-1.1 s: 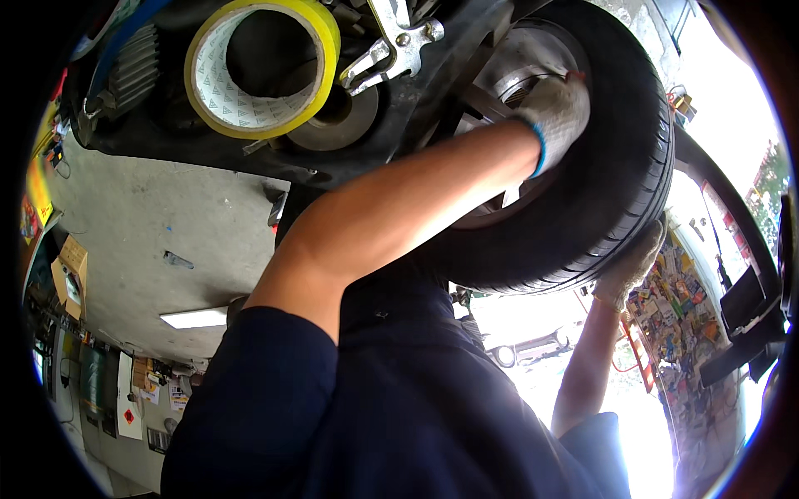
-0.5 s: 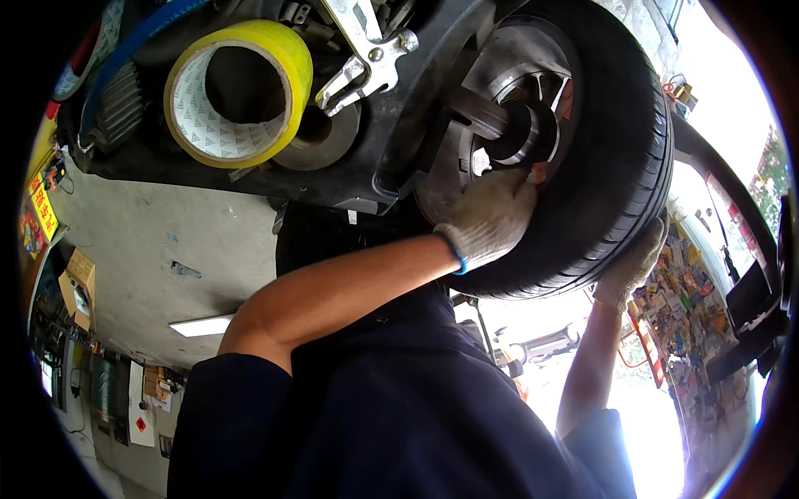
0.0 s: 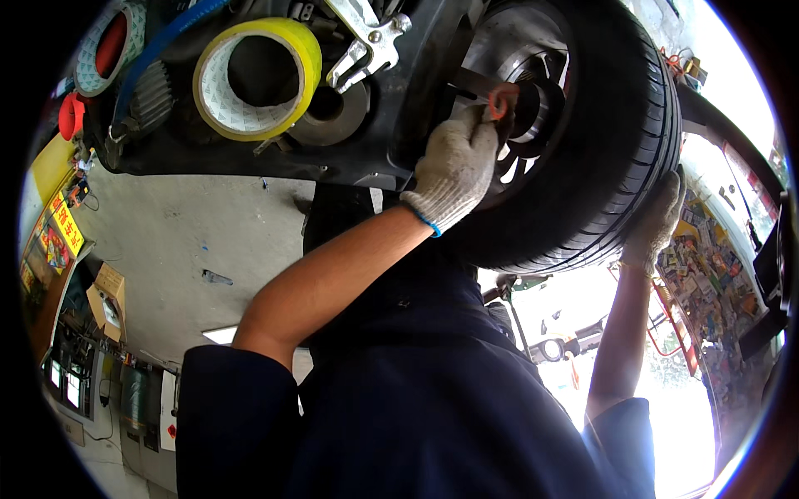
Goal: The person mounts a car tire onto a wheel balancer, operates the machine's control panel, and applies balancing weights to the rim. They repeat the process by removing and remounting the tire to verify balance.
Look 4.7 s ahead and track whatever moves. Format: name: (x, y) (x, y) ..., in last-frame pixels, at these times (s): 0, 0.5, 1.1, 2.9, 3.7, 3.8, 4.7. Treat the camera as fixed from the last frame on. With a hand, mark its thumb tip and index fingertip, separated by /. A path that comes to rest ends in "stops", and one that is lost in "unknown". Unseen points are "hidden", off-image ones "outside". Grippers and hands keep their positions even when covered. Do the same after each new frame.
car wheel with black tire: (556, 125) (556, 117) (559, 121) (561, 171) (570, 151) (571, 150) (553, 132)
dirty rag glove with orange cuff: (501, 105) (488, 147) (550, 141) (463, 179) (487, 202) (486, 207) (372, 229)
left hand: (490, 130)/(502, 129) (479, 164)/(481, 168) (543, 153)/(543, 156) (443, 195)/(473, 183) (465, 215)/(487, 203) (446, 216)/(455, 202) (353, 246)/(361, 226)
right hand: (674, 180)/(673, 164) (675, 183)/(669, 167) (678, 181)/(670, 163) (516, 332)/(527, 325) (520, 328)/(533, 321) (516, 312)/(529, 305) (516, 277)/(530, 271)

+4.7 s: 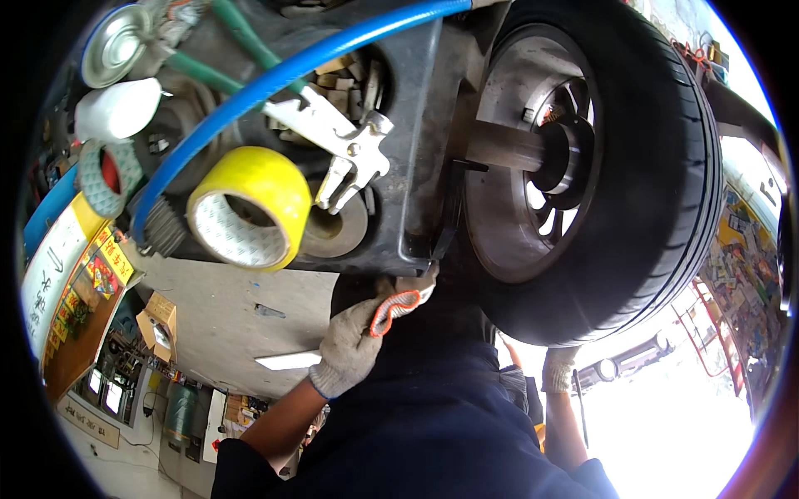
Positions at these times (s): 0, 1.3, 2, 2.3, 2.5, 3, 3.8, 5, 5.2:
car wheel with black tire: (587, 168) (593, 190) (630, 275) (630, 275) (630, 275) (630, 275) (567, 160) (575, 165) (575, 167)
dirty rag glove with orange cuff: (402, 303) (206, 249) stops
white paper towel roll: (119, 110) (177, 69) (212, 302) (190, 164) (227, 127) outside outside stops
white paper towel sheet: hidden hidden hidden (93, 301) (101, 264) (78, 255) (463, 322) (469, 282) (471, 279)
left hand: (384, 321)/(391, 301) (142, 115)/(135, 70) (158, 413)/(172, 337) (60, 305)/(78, 259) (69, 271)/(76, 239) (61, 281)/(69, 257) (430, 337)/(435, 307) (451, 297)/(452, 271) (450, 295)/(452, 268)
right hand: (553, 326)/(570, 318) (705, 221)/(724, 208) (204, 488)/(130, 296) (164, 391)/(181, 184) (184, 256)/(215, 137) outside (680, 239)/(685, 216) (688, 234)/(692, 212) (687, 234)/(691, 211)

